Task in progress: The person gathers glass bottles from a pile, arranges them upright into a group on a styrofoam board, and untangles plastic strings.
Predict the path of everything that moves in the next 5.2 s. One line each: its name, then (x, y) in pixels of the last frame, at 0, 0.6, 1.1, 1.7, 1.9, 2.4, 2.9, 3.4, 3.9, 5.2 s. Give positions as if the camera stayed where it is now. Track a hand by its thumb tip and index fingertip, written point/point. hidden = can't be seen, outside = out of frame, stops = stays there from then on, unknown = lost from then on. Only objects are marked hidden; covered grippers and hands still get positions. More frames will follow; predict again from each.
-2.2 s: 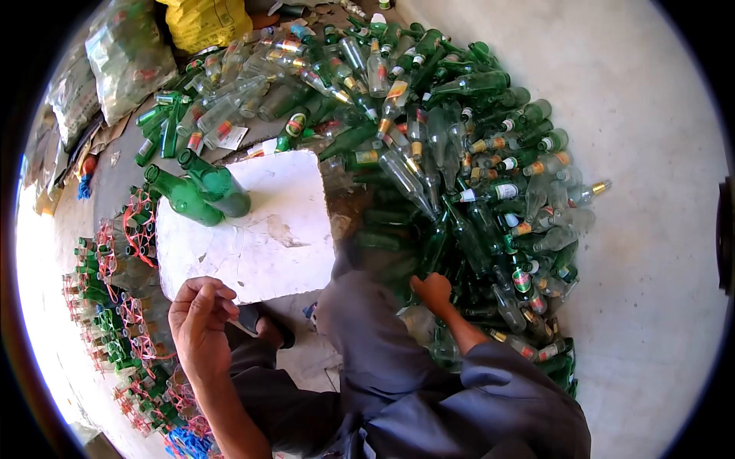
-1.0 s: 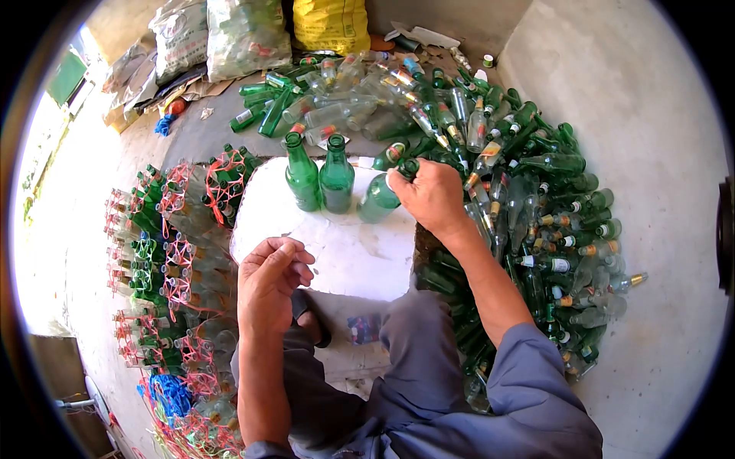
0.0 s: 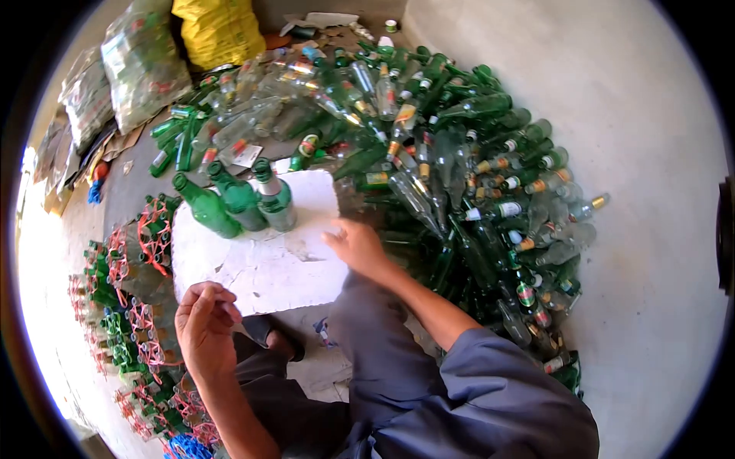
left hand: (204, 289)/(216, 290) (213, 282)/(220, 280) (180, 287)/(185, 279) (184, 325)/(190, 317) (183, 325)/(190, 317) (182, 325)/(189, 318) (186, 323)/(193, 318) stops
right hand: (324, 239)/(335, 226) (427, 308)/(428, 312) (456, 295)/(452, 303) (476, 290)/(480, 282) (475, 282)/(479, 265) (478, 274)/(478, 252) (471, 264)/(484, 240) (473, 261)/(481, 247) (472, 262)/(481, 248) (467, 270)/(480, 253)

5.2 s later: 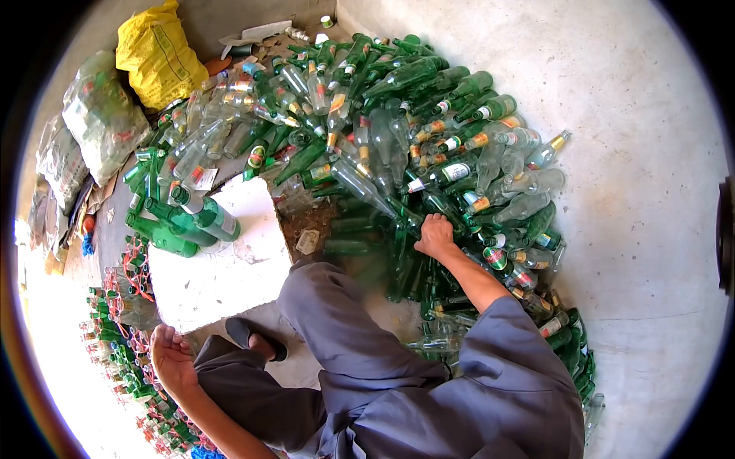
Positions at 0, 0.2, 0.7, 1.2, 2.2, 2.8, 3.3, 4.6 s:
green glass bottle: hidden hidden hidden hidden (175, 288) (162, 269) (168, 262) (157, 260)
left hand: (155, 333)/(161, 327) (154, 333)/(160, 327) (155, 331)/(160, 325) (157, 330)/(161, 326) (152, 277)/(149, 275) (142, 260)/(140, 262) (154, 251)/(149, 252) (150, 282)/(141, 275)
right hand: (421, 244)/(431, 223) (420, 243)/(431, 222) (416, 250)/(426, 229) (372, 244)/(383, 214) (241, 272)/(246, 260) (342, 273)/(346, 275) (347, 288)/(355, 293) (390, 254)/(402, 259)

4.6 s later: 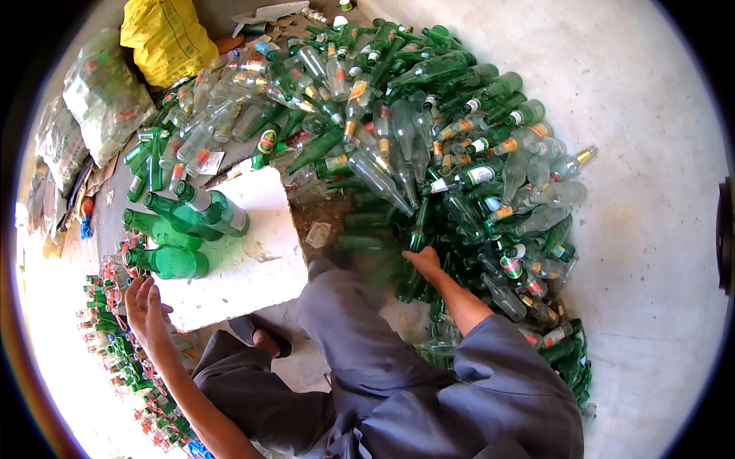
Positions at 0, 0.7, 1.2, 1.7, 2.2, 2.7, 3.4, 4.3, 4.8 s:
green glass bottle: (418, 229) (370, 221) (221, 260) (196, 267) (187, 256) (190, 250) stops
left hand: (151, 287)/(141, 277) (146, 292)/(143, 285) (178, 285)/(161, 265) (185, 257)/(175, 253) (173, 247)/(165, 245) (178, 239)/(168, 236) (167, 282)/(148, 268) (169, 293)/(154, 277) (172, 296)/(158, 280)
right hand: (405, 254)/(417, 259) (361, 254)/(371, 230) (253, 289)/(234, 252) (244, 278)/(246, 258) (302, 251)/(301, 252) (362, 274)/(365, 276) (384, 281)/(389, 289) (375, 274)/(378, 281) (371, 291)/(378, 293)

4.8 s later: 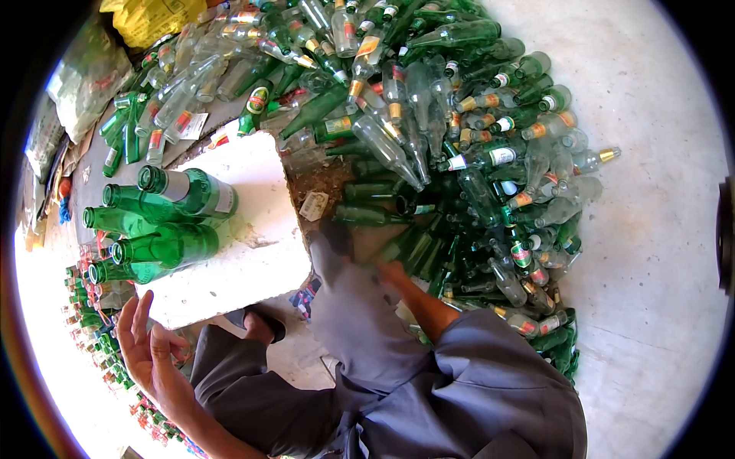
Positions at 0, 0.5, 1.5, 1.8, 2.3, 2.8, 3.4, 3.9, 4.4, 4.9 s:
dark green glass bottle: hidden hidden hidden hidden (347, 238) (202, 254) (197, 235) (218, 222) stops
left hand: (153, 324)/(133, 299) (159, 324)/(141, 301) (162, 332)/(161, 318) (161, 338)/(158, 324) (151, 340)/(153, 330) (151, 335)/(154, 325) (152, 337)/(155, 329) (107, 311)/(113, 294) (113, 228)/(129, 206) (127, 225)/(142, 207)
right hand: (370, 270)/(377, 271) (378, 283)/(374, 285) (362, 275)/(370, 274) (379, 278)/(384, 273) (350, 237)/(364, 216) (209, 268)/(202, 243) (206, 260)/(199, 211) (249, 260)/(247, 185) (233, 263)/(217, 181) (231, 255)/(212, 172)

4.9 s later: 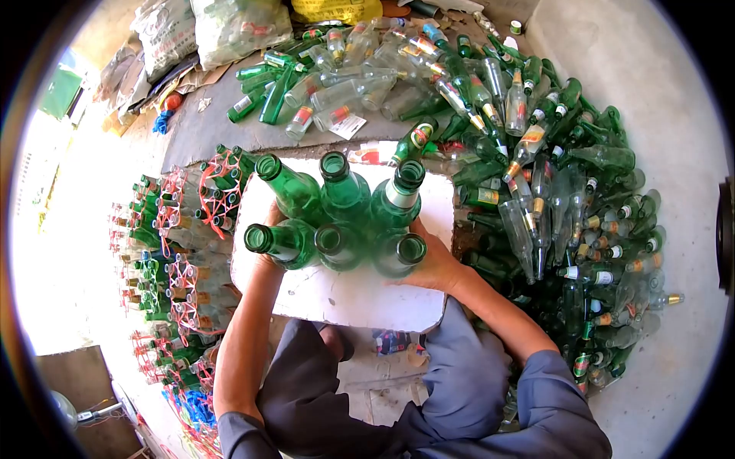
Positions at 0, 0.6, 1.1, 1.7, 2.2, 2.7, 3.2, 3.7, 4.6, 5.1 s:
green glass bottle: (479, 286) (479, 286) (479, 286) (479, 286) (477, 284) (464, 285) (463, 286) (510, 288) (357, 376) (289, 318)
left hand: (278, 192)/(304, 184) (278, 196)/(302, 186) (294, 229)/(295, 206) (204, 296)/(218, 279) (254, 360)/(270, 358) (258, 367)/(272, 366) (247, 375)/(260, 371) (315, 398)/(320, 391) (359, 408)/(353, 396) (272, 332)/(263, 321)
right hand: (390, 282)/(406, 196) (391, 272)/(400, 194) (408, 275)/(423, 213) (472, 331)/(478, 320) (478, 294)/(487, 277) (465, 298)/(476, 282) (462, 305)/(473, 299) (526, 272)/(505, 280) (396, 362)/(373, 378) (387, 387)/(378, 399)

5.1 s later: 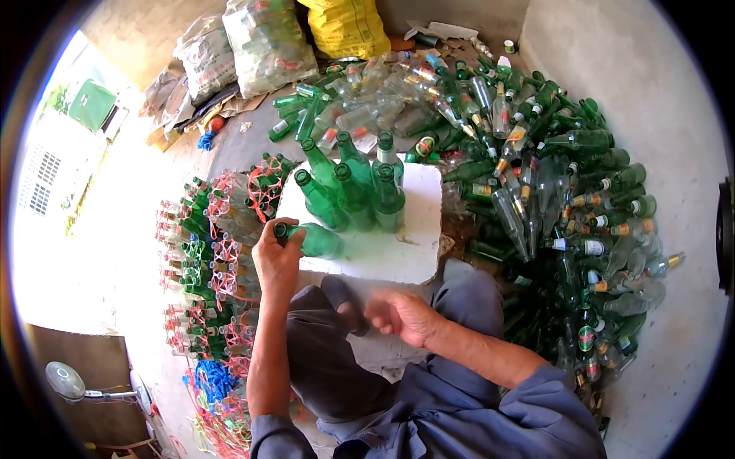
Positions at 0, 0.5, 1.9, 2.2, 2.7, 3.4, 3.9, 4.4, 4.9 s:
dark green glass bottle: hidden hidden (502, 301) (500, 301) (496, 302) (487, 316) (507, 304) (506, 268) (410, 245)
left hand: (301, 232)/(296, 226) (303, 220)/(297, 218) (258, 234)/(258, 225) (257, 241)/(261, 230) (259, 245)/(265, 233) (264, 244)/(272, 236) (274, 240)/(282, 234) (269, 246)/(278, 242) (266, 246)/(273, 244)
right hand: (377, 290)/(371, 305) (371, 297)/(366, 310) (486, 302)/(485, 309) (488, 301)/(489, 309) (478, 304)/(480, 306) (485, 306)/(490, 312) (497, 299)/(497, 310) (496, 270)/(507, 264) (411, 244)/(418, 231)

